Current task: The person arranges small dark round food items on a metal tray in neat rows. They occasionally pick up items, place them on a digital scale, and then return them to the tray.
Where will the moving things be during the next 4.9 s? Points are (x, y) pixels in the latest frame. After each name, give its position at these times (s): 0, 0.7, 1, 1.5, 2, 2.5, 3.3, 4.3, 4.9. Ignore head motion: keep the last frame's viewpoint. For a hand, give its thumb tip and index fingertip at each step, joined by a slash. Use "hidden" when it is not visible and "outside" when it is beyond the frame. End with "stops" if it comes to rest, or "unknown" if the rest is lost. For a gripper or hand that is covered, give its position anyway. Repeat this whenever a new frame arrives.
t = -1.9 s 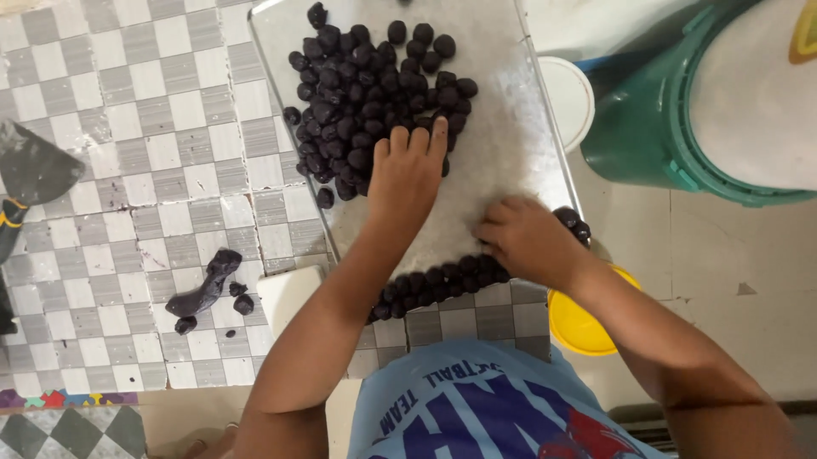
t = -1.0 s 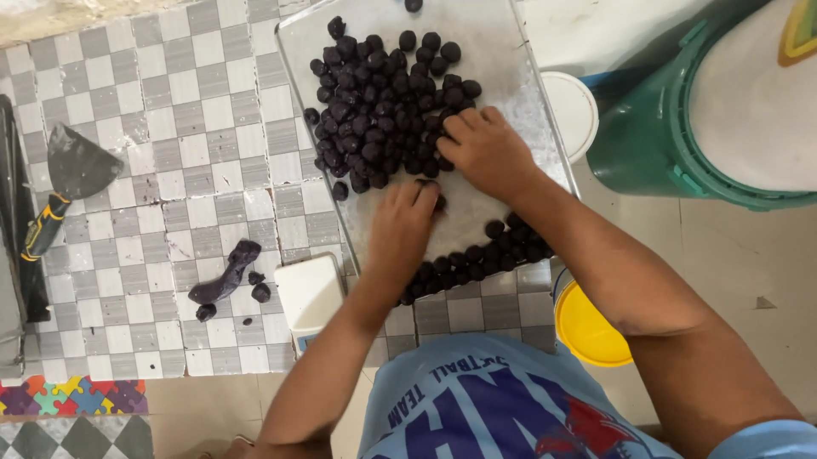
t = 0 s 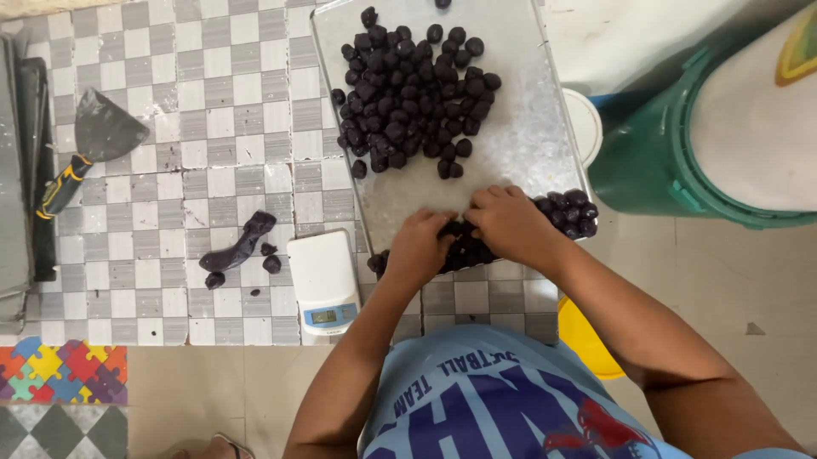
bunch of dark purple dough balls: (449, 168) (449, 168) (449, 168) (420, 216) (427, 237) hidden hidden hidden hidden
bunch of dark purple dough balls: hidden hidden hidden hidden (389, 158) (393, 166) (402, 242) (395, 243) hidden
dark purple dough ball: hidden hidden hidden hidden hidden hidden (385, 185) (385, 205) (359, 231)
left hand: (448, 237)/(453, 213) (455, 241)/(453, 212) (462, 245)/(456, 200) (402, 220)/(387, 189) (399, 174)/(371, 132) (395, 179)/(386, 165) (393, 244)/(393, 227) (383, 242)/(375, 230) (400, 305)/(364, 243)
right hand: (473, 236)/(476, 224) (480, 232)/(484, 223) (472, 207)/(476, 199) (427, 223)/(421, 209) (422, 213)/(415, 193) (400, 141)/(393, 138) (395, 262)/(379, 233) (400, 215)/(397, 197) (376, 237)/(368, 221)

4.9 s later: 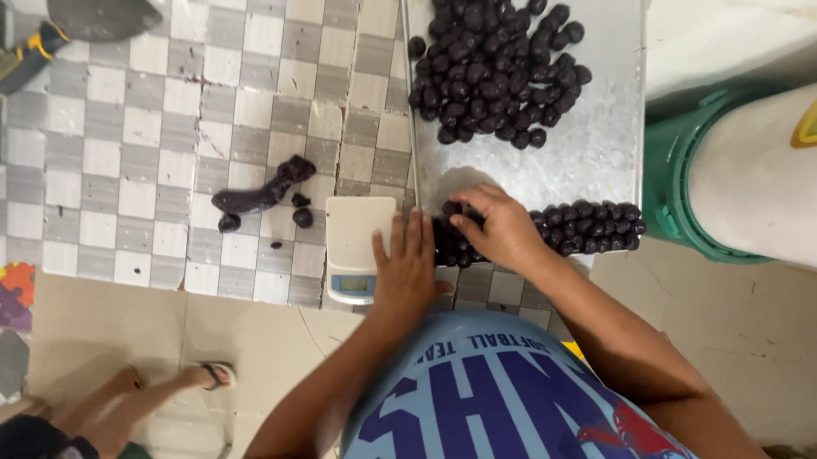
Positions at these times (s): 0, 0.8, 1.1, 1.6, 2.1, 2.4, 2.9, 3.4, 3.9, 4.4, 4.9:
bunch of dark purple dough balls: hidden hidden hidden (504, 109) (537, 165) (581, 175) (587, 187) (564, 182) (555, 194) (557, 202) hidden
bunch of dark purple dough balls: hidden hidden (585, 72) (577, 106) (597, 192) (618, 193) (609, 204) (594, 200) hidden hidden hidden
left hand: (446, 287)/(426, 217) (424, 204)/(398, 150) (490, 148)/(524, 89) (511, 133)/(513, 126) (560, 174)/(553, 155) (599, 184)/(596, 168) (592, 196)/(599, 172) (584, 193)/(578, 175) (572, 199)/(565, 188) (574, 205)/(566, 160) (530, 143)/(545, 130)
right hand: (454, 216)/(449, 198) (625, 193)/(625, 186) (563, 122)/(558, 84) (559, 127)/(557, 109) (592, 197)/(592, 183) (629, 203)/(622, 191) (610, 196)/(602, 193) (590, 203)/(598, 198) (579, 201)/(582, 192) (572, 196)/(567, 191) (550, 188)/(549, 188)

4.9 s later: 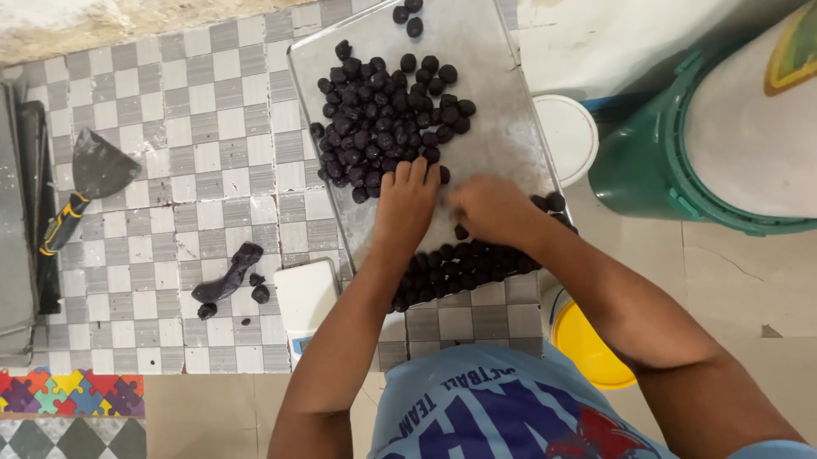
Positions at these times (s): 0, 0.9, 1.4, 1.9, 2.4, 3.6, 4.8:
bunch of dark purple dough balls: (431, 176) (424, 211) (414, 247) hidden hidden hidden hidden
dark purple dough ball: hidden hidden (358, 194) (358, 194) hidden (359, 226) hidden
left hand: (426, 182)/(432, 167) (422, 221)/(415, 209) (416, 245)/(411, 240) (393, 225)/(393, 213) (397, 192)/(392, 198) (367, 239)/(351, 234) (379, 187)/(374, 171)
right hand: (458, 217)/(459, 217) (447, 244)/(449, 239) (432, 248)/(438, 249) (422, 257)/(421, 251) (414, 272)/(404, 254) (402, 262)/(396, 233) (411, 270)/(401, 238)

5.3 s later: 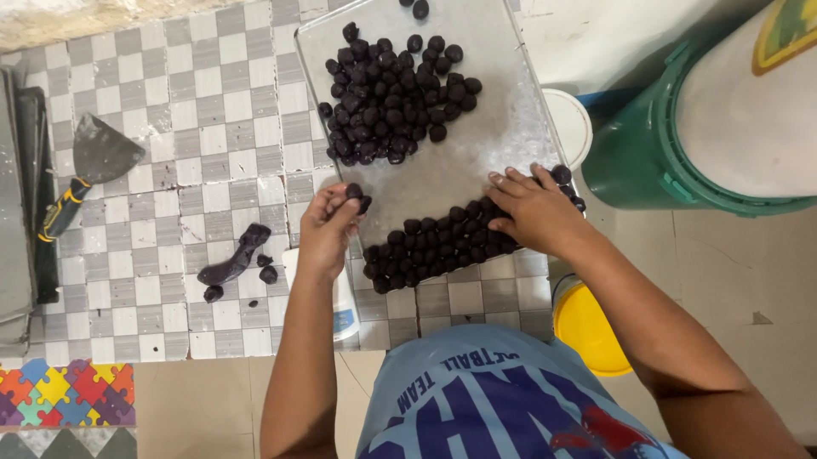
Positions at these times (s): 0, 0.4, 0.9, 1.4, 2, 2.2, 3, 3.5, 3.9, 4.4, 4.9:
bunch of dark purple dough balls: (359, 198) (375, 225) (374, 240) hidden hidden hidden hidden hidden hidden hidden hidden
bunch of dark purple dough balls: hidden hidden hidden hidden hidden hidden (440, 95) (449, 99) (463, 136) (518, 160) (554, 158)
left hand: (357, 203)/(349, 190) (377, 237)/(383, 217) (373, 242)/(371, 205) (360, 241)/(368, 203) (340, 168)/(322, 156) (333, 170)/(320, 157) (346, 245)/(338, 216) (319, 248)/(312, 224) (318, 239)/(316, 215) (401, 231)/(404, 208) (542, 174)/(541, 145)
right hand: (488, 225)/(486, 189) (492, 226)/(493, 183) (393, 235)/(385, 231) (379, 245)/(372, 227) (373, 253)/(378, 244) (375, 249)/(379, 241) (366, 251)/(361, 232) (466, 124)/(446, 85) (462, 158)/(477, 132) (513, 174)/(527, 153) (550, 167)/(547, 143)

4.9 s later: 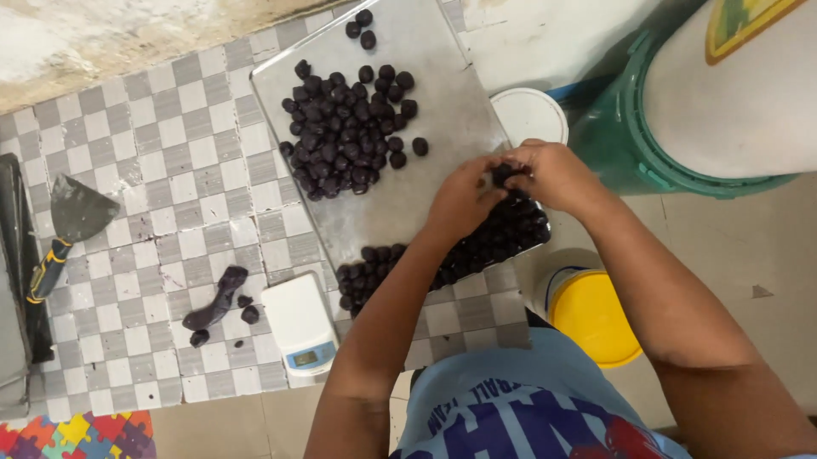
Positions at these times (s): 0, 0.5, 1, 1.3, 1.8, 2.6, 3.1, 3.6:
bunch of dark purple dough balls: (507, 175) (501, 180) (497, 185) (495, 194) hidden hidden hidden hidden
dark purple dough ball: (420, 147) (420, 147) (420, 147) (421, 161) (424, 185) hidden hidden hidden
left hand: (499, 190)/(494, 162) (485, 184)/(472, 179) (489, 197)/(480, 183) (426, 148)/(425, 131) (406, 158)/(410, 144) (464, 209)/(444, 196) (457, 219)/(448, 211) (400, 164)/(392, 152)
right hand: (505, 182)/(501, 159) (509, 181)/(511, 165) (501, 188)/(501, 172) (453, 162)/(443, 141) (435, 183)/(433, 176) (458, 177)/(456, 167) (438, 163)/(426, 141) (412, 128)/(394, 88)

